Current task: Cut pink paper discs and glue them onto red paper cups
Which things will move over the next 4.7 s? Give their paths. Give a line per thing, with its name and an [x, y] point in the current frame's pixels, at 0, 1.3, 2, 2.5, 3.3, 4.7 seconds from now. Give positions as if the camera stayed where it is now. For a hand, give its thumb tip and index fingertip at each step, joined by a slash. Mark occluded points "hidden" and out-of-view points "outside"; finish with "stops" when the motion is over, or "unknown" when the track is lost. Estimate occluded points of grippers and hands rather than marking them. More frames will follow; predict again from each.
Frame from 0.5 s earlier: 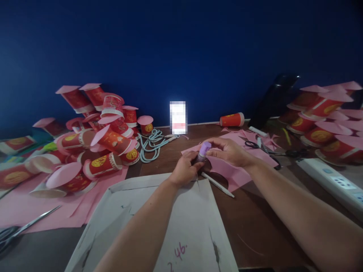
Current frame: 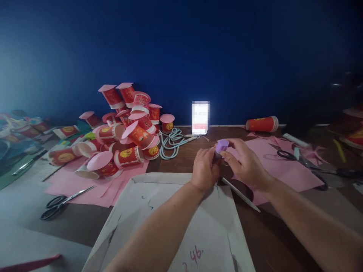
white glue stick: [296, 141] [296, 141] [296, 141] [296, 141] [298, 139] [265, 154]
right hand: [223, 152]/[220, 142] [225, 180]/[218, 179] [232, 174]/[224, 172] [249, 161]/[247, 150] [298, 144]/[301, 148] [266, 163]/[260, 163]

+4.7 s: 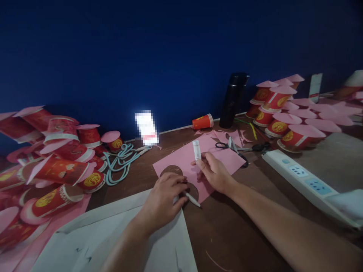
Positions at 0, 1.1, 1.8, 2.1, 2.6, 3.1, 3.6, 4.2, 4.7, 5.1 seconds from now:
white glue stick: [197, 153] [195, 155] [182, 172] [182, 171] [184, 174] [186, 176] [185, 177] [186, 177] [184, 183] [185, 184]
white pen: [191, 198] [151, 166] [146, 172] stops
left hand: [186, 195]/[191, 186] [152, 167]/[149, 169] [177, 175]/[175, 169] [175, 177]/[174, 169] [178, 178]/[179, 175] [181, 182]/[177, 180] [178, 178]/[175, 192] [177, 176]/[183, 184] [187, 186]/[185, 187] [187, 188]/[185, 185]
right hand: [198, 161]/[197, 161] [196, 163]/[196, 164] [192, 174]/[188, 168] [191, 172]/[188, 166] [195, 167]/[194, 172] [195, 167]/[196, 173] [194, 170]/[194, 173] [194, 175]/[192, 171] [190, 185]/[184, 173] [190, 187]/[184, 178]

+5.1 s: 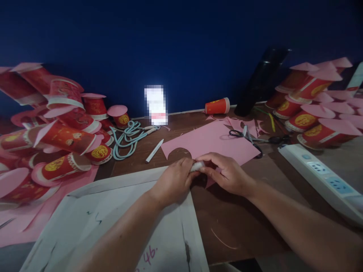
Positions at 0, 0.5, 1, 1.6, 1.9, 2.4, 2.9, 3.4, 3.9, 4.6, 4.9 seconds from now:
white glue stick: [196, 166] [203, 170] [205, 172] [204, 181] [212, 188] [197, 169] [196, 172] [197, 168] [201, 169] [204, 178] [189, 163]
left hand: [197, 171]/[195, 168] [197, 172]/[197, 172] [205, 176]/[199, 173] [212, 184]/[210, 183] [216, 184]/[214, 205] [202, 170]/[199, 180] [195, 175]/[193, 174] [196, 172]/[192, 170] [196, 171]/[194, 169] [206, 173]/[206, 189] [196, 158]/[194, 164]
right hand: [203, 169]/[196, 161] [203, 162]/[210, 175] [205, 156]/[209, 174] [207, 168]/[214, 182] [212, 177]/[218, 187] [210, 163]/[200, 154] [202, 173]/[197, 169] [203, 168]/[197, 164] [201, 158]/[205, 175] [206, 165]/[209, 178] [193, 147]/[196, 157]

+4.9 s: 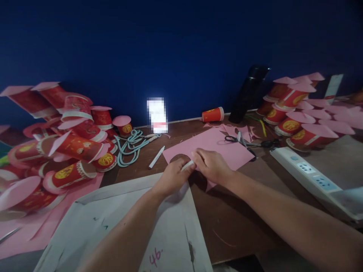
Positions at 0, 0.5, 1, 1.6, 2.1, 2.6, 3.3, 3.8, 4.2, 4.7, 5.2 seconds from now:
white glue stick: [189, 166] [190, 144] [189, 145] [186, 144] [185, 145] [184, 145] [185, 147] [183, 151] [178, 146] [177, 150] [180, 148]
left hand: [195, 162]/[194, 167] [189, 147]/[188, 144] [190, 146]/[189, 146] [188, 143]/[186, 150] [190, 143]/[189, 150] [189, 147]/[188, 149] [190, 146]/[187, 152] [185, 145]/[189, 155] [178, 140]/[183, 149] [179, 142]/[183, 158] [185, 148]/[186, 150]
right hand: [193, 152]/[196, 161] [189, 132]/[192, 148] [191, 130]/[194, 148] [191, 130]/[191, 146] [189, 132]/[191, 149] [189, 132]/[190, 149] [190, 134]/[191, 149] [188, 136]/[190, 150] [185, 138]/[181, 137] [181, 147]/[184, 156] [182, 142]/[190, 153]

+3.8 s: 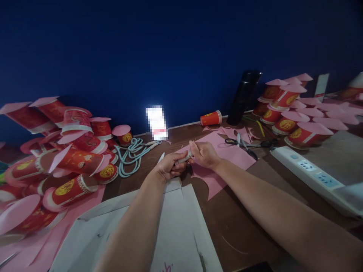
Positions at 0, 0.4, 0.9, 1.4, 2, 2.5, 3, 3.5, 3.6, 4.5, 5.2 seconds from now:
white glue stick: [186, 157] [180, 153] [180, 158] [183, 155] [185, 150] [187, 149] [187, 150] [184, 154] [187, 155] [190, 151] [188, 155]
left hand: [187, 152]/[192, 161] [180, 146]/[186, 156] [182, 149]/[186, 164] [187, 155]/[189, 156] [186, 151]/[186, 152] [187, 152]/[186, 150] [186, 152]/[185, 152] [189, 154]/[189, 159] [188, 154]/[188, 161] [192, 154]/[186, 153] [185, 145]/[186, 157]
right hand: [190, 143]/[193, 156] [187, 145]/[182, 144] [184, 154]/[187, 163] [184, 149]/[193, 159] [187, 141]/[191, 152] [186, 140]/[194, 154] [186, 140]/[192, 156] [186, 144]/[191, 158] [186, 144]/[190, 158] [188, 140]/[193, 154] [190, 142]/[193, 157]

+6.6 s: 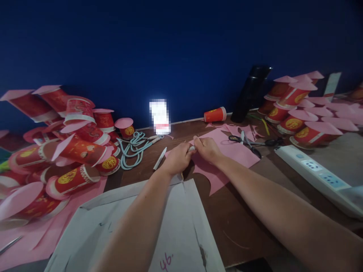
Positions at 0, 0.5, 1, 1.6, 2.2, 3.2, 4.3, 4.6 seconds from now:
left hand: [195, 148]/[193, 151] [192, 146]/[191, 157] [195, 152]/[191, 151] [193, 152]/[191, 152] [196, 149]/[194, 160] [194, 149]/[192, 152] [192, 150]/[190, 149] [195, 150]/[192, 155]

